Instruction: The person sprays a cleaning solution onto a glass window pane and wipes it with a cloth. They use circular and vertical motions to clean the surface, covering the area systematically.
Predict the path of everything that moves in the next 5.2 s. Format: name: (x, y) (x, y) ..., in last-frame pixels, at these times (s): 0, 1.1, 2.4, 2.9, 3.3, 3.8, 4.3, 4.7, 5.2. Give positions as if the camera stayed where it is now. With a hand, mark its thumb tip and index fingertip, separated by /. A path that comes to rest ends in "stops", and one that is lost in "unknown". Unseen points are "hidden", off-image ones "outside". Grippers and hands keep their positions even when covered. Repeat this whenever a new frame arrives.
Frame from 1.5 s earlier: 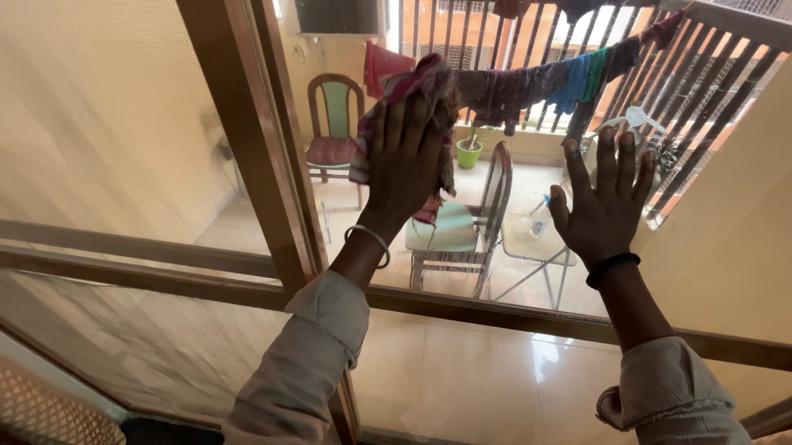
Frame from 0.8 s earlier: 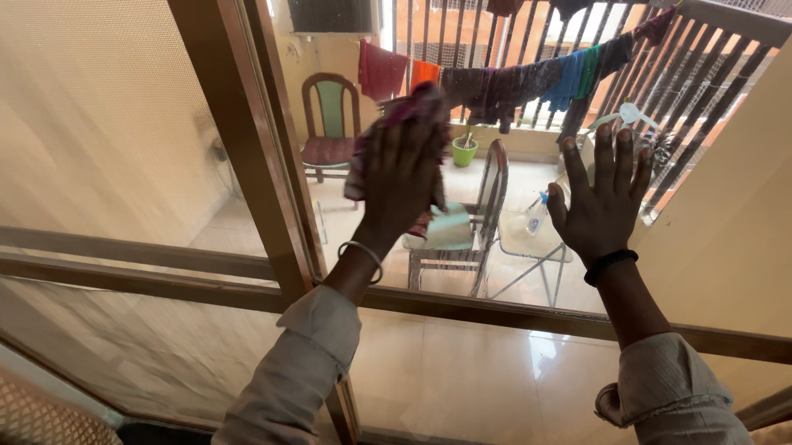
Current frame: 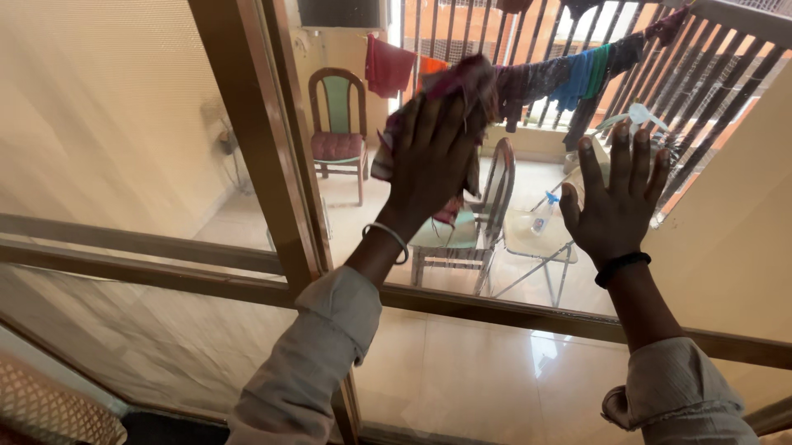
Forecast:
maroon patterned cleaning cloth: (436, 127) (411, 96) (503, 107) (520, 145) (504, 111) (567, 134) (583, 112) (616, 101) (589, 135)
left hand: (469, 147)/(467, 125) (442, 113)/(440, 65) (538, 122)/(543, 85) (554, 168)/(563, 134) (539, 123)/(541, 78) (601, 154)/(612, 109) (610, 141)/(636, 90) (601, 136)/(628, 91) (531, 146)/(564, 103)
right hand: (569, 185)/(585, 142) (566, 187)/(582, 145) (559, 189)/(574, 148) (562, 189)/(575, 149) (566, 206)/(574, 164) (592, 210)/(611, 162) (571, 196)/(619, 144) (552, 147)/(622, 106) (563, 150)/(586, 117)

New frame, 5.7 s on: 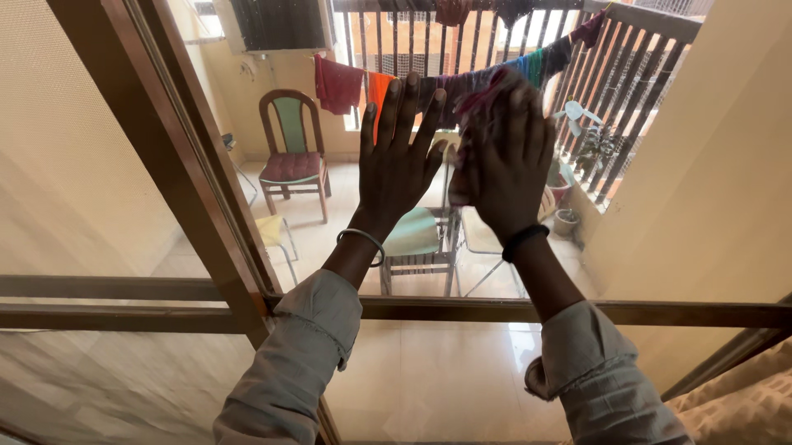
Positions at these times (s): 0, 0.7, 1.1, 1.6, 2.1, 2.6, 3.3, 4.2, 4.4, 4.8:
maroon patterned cleaning cloth: (495, 133) (482, 149) (542, 144) (548, 158) (522, 146) (522, 98) (513, 68) (515, 133) (570, 111) (531, 161)
right hand: (466, 146)/(476, 110) (447, 170)/(465, 131) (510, 152)/(533, 120) (517, 169)/(533, 139) (493, 163)/(501, 123) (489, 116)/(503, 78) (480, 76)/(486, 35) (488, 147)/(489, 109) (546, 124)/(558, 82) (505, 177)/(509, 149)

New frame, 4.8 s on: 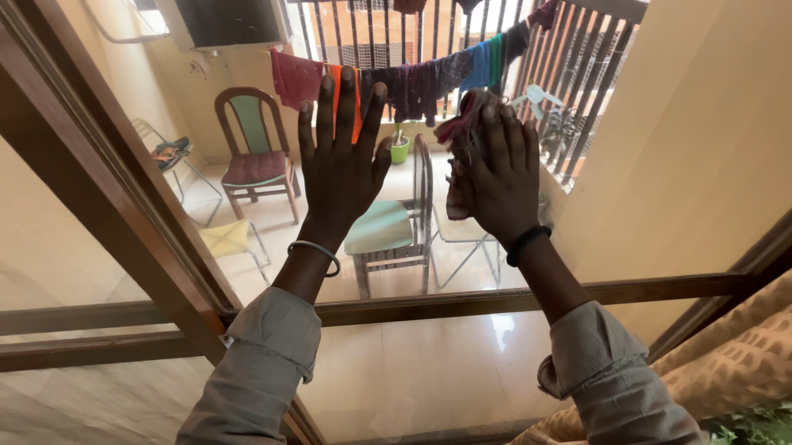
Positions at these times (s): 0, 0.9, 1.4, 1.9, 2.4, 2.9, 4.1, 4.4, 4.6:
maroon patterned cleaning cloth: (483, 148) (539, 128) (545, 157) (543, 165) (538, 131) (578, 95) (555, 96) (538, 57) (513, 100)
left hand: (386, 136)/(377, 85) (449, 145)/(448, 96) stops
right hand: (459, 166)/(459, 137) (513, 132)/(532, 96) (526, 162)/(533, 144) (523, 169)/(533, 153) (506, 144)/(516, 113) (557, 99)/(570, 67) (531, 104)/(543, 67) (509, 62)/(521, 18) (483, 120)/(487, 84)

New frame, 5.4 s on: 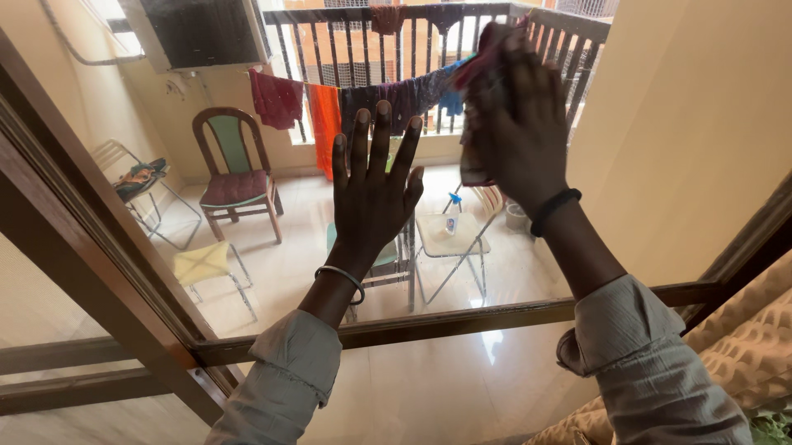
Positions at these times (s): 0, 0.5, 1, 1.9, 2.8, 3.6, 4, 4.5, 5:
maroon patterned cleaning cloth: (505, 96) (492, 64) (480, 66) (459, 124) (512, 174) (517, 188) (498, 210) (539, 180) (513, 235)
left hand: (418, 167)/(416, 119) (417, 168)/(415, 119) (417, 167)/(413, 118) (417, 164)/(404, 115) (413, 164)/(415, 119) (416, 165)/(416, 121) (412, 166)/(414, 121) (410, 166)/(409, 120) (454, 178)/(453, 130)
right hand: (474, 119)/(473, 81) (466, 68)/(475, 35) (458, 73)/(461, 33) (433, 146)/(441, 111) (495, 178)/(506, 156) (503, 191)/(508, 172) (477, 220)/(482, 199) (520, 185)/(525, 166) (497, 241)/(500, 226)

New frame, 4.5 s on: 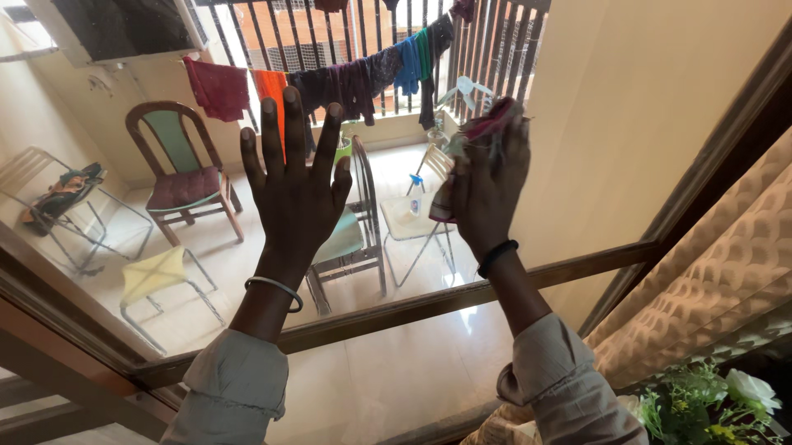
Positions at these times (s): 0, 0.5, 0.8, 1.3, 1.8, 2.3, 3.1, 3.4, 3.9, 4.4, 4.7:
maroon patterned cleaning cloth: (483, 157) (463, 215) (484, 172) (499, 177) (491, 179) (472, 154) (507, 133) (488, 164) (485, 150) (505, 97) (485, 131)
left hand: (342, 154)/(334, 104) (391, 163)/(383, 112) (391, 162)/(383, 114) (386, 161)/(381, 114) (385, 161)/(380, 115) (385, 163)/(378, 115) (431, 151)/(438, 104) (441, 154)/(441, 103) (443, 155)/(441, 106) (436, 155)/(435, 105) (436, 155)/(434, 105)
right hand: (464, 163)/(467, 143) (448, 222)/(449, 207) (469, 176)/(477, 154) (488, 181)/(492, 154) (482, 183)/(501, 151) (454, 165)/(458, 136) (490, 138)/(504, 107) (472, 172)/(472, 150) (461, 164)/(468, 129) (487, 102)/(493, 75) (467, 139)/(468, 107)

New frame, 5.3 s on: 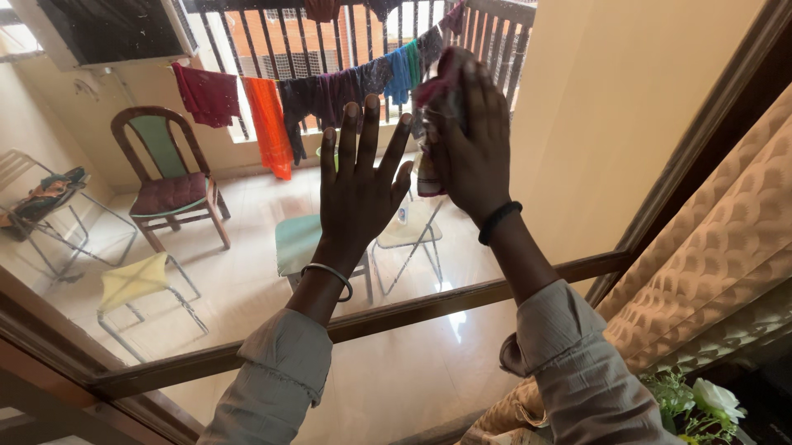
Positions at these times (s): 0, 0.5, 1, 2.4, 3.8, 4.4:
maroon patterned cleaning cloth: (453, 117) (448, 69) (454, 71) (437, 119) (492, 122) (486, 194)
right hand: (434, 129)/(432, 97) (420, 78)/(424, 41) (433, 74)/(438, 39) (417, 140)/(412, 109) (479, 120)/(494, 92) (487, 190)/(514, 167)

